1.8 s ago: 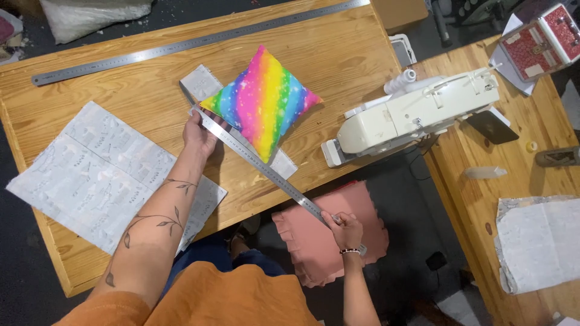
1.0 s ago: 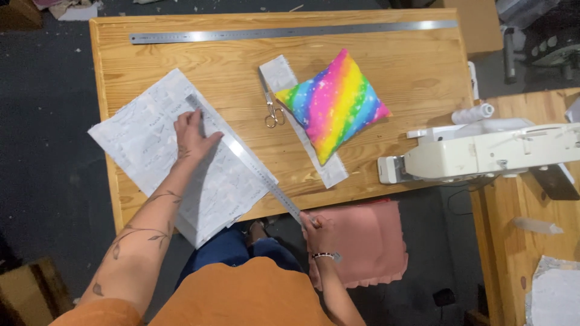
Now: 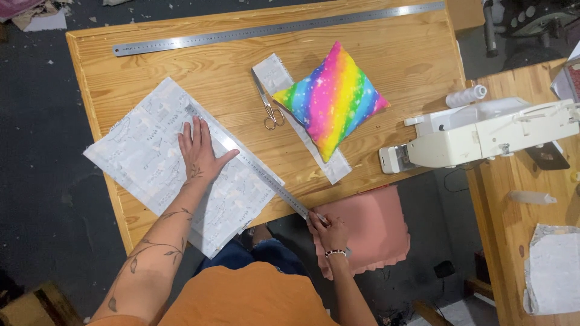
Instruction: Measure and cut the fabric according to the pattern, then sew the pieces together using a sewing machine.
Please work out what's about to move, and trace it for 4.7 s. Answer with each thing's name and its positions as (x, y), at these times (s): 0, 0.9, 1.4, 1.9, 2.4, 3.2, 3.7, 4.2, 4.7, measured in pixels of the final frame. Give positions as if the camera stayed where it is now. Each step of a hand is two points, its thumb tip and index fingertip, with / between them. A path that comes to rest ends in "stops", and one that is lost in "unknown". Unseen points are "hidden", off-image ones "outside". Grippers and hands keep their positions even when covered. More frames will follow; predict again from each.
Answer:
short steel ruler: (255, 168) (256, 168) (244, 164) hidden hidden (264, 178) (263, 179) (236, 201) (231, 208)
large folded pale patterned fabric: (183, 167) (183, 167) (183, 167) (183, 167) (183, 167) (183, 167) (181, 170) (189, 150) (187, 153)
wooden pencil: (321, 218) (336, 211) (237, 107) (203, 81) (202, 82) (313, 222) (301, 234) (281, 249) (275, 259)
left hand: (239, 150)/(204, 120) (238, 151)/(202, 120) (235, 151)/(201, 120) (229, 151)/(203, 122) (231, 151)/(201, 121) (236, 153)/(201, 122) (205, 216)/(171, 175) (201, 191)/(168, 166) (211, 204)/(173, 167)
right hand: (313, 214)/(322, 224) (332, 207)/(333, 211) (221, 110)/(238, 99) (189, 98)/(191, 93) (187, 99)/(193, 94) (298, 214)/(310, 204) (296, 216)/(298, 202) (277, 232)/(277, 216) (272, 238)/(272, 223)

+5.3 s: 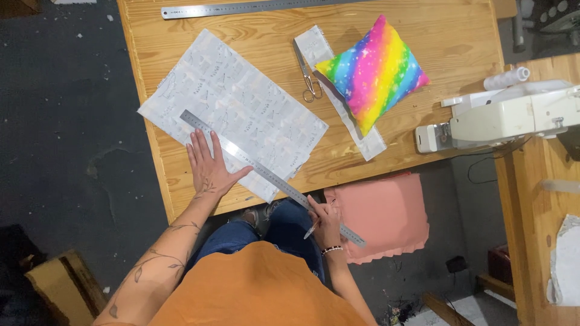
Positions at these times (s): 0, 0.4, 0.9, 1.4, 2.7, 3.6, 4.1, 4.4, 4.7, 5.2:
short steel ruler: (272, 177) (271, 177) (271, 177) (271, 178) (243, 159) (291, 153) (268, 131) (271, 127) stops
large folded pale patterned fabric: (233, 116) (233, 116) (233, 116) (233, 116) (233, 116) (241, 156) (231, 152) stops
wooden pencil: (312, 229) (311, 229) (311, 229) (309, 183) (233, 88) (279, 137) (302, 160) (306, 154) (311, 153) (313, 157)
left hand: (252, 169)/(213, 131) (252, 168)/(212, 131) (252, 169)/(212, 132) (251, 171)/(211, 132) (251, 169)/(210, 132) (204, 190)/(217, 130) (239, 117)/(224, 101) (257, 114)/(225, 96) (264, 116)/(227, 95) (274, 122)/(229, 96)
right hand: (309, 211)/(309, 196) (308, 211)/(308, 196) (307, 212)/(307, 197) (304, 160)/(302, 156) (212, 96)/(217, 95) (321, 193)/(329, 183) (300, 162)/(302, 148) (305, 157)/(308, 147) (313, 154)/(314, 143) (313, 157)/(315, 148)

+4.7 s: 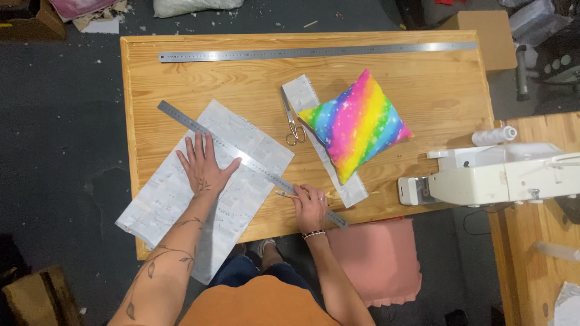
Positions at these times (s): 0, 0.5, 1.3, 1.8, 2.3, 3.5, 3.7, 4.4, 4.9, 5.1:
wooden pencil: (290, 196) (291, 200) (292, 207) (291, 209) (284, 215) (291, 206) (291, 205) (305, 178) (279, 160) (266, 155)
left hand: (242, 159)/(208, 136) (250, 166)/(209, 137) (252, 169)/(210, 137) stops
right hand: (292, 197)/(294, 187) (292, 200)/(294, 191) (290, 204)/(295, 195) (289, 209)/(294, 199) (284, 216)/(288, 206) (294, 204)/(295, 196) (293, 204)/(294, 195) (296, 180)/(290, 177) (272, 167)/(278, 168) (262, 166)/(270, 166)

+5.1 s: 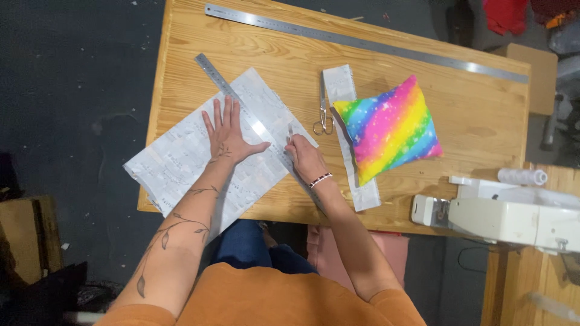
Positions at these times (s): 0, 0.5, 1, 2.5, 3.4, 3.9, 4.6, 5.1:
short steel ruler: (266, 138) (259, 130) (262, 131) (302, 136) (304, 128) (313, 144) stops
large folded pale patterned fabric: (222, 157) (222, 157) (222, 157) (207, 158) (212, 160) stops
wooden pencil: (291, 136) (234, 75) (235, 79) (327, 166) hidden hidden hidden hidden
translucent plastic pin container: (546, 303) (546, 303) (546, 303) (546, 303) (546, 303) (546, 303) (498, 291) (450, 279)
left hand: (270, 146)/(237, 102) (269, 144)/(236, 99) (269, 143)/(237, 100) (227, 174)/(215, 139) (276, 231)/(287, 222) (330, 241)/(338, 241) unknown
right hand: (285, 146)/(292, 148) (229, 82)/(235, 86) (229, 78)/(231, 79) (319, 174)/(324, 178) (361, 233)/(361, 228) (485, 304)/(496, 304) (545, 294)/(563, 295) (448, 282)/(462, 274)

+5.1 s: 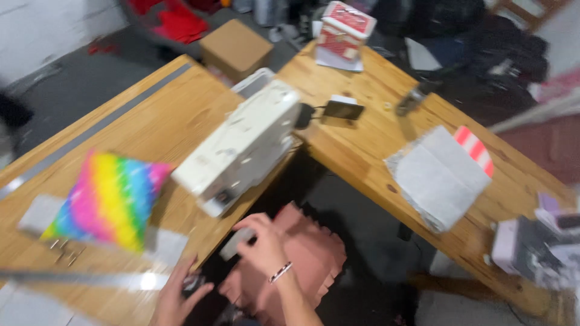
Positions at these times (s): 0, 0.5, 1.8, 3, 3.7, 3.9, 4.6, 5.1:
translucent plastic pin container: (237, 242) outside outside outside outside outside outside outside
translucent plastic cap with narrow tip: hidden outside (118, 269) stops
left hand: (211, 288)/(197, 260) outside outside outside outside outside outside outside
right hand: (242, 243)/(239, 229) outside outside outside outside outside (27, 300)/(25, 298) (14, 317)/(23, 309)

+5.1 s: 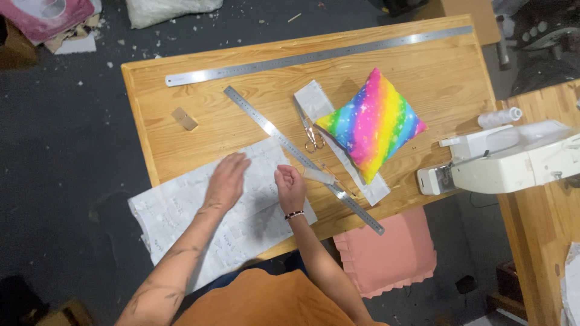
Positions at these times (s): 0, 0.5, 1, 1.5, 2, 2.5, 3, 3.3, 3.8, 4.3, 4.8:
left hand: (240, 169)/(248, 158) (256, 174)/(256, 152) (256, 175)/(254, 156) (255, 179)/(256, 161) (256, 180)/(256, 164) (260, 189)/(256, 167) (273, 201)/(265, 177) (277, 202)/(273, 179) (280, 215)/(281, 207) (285, 229)/(283, 213) (285, 232)/(284, 218)
right hand: (276, 171)/(278, 167) (257, 176)/(262, 175) (258, 177)/(261, 176) (260, 175)/(261, 173) (260, 173)/(262, 172) (232, 147)/(237, 142) (257, 150)/(261, 149) (286, 212)/(287, 210) (286, 229)/(289, 227) (289, 227)/(289, 226) (287, 224)/(287, 223)

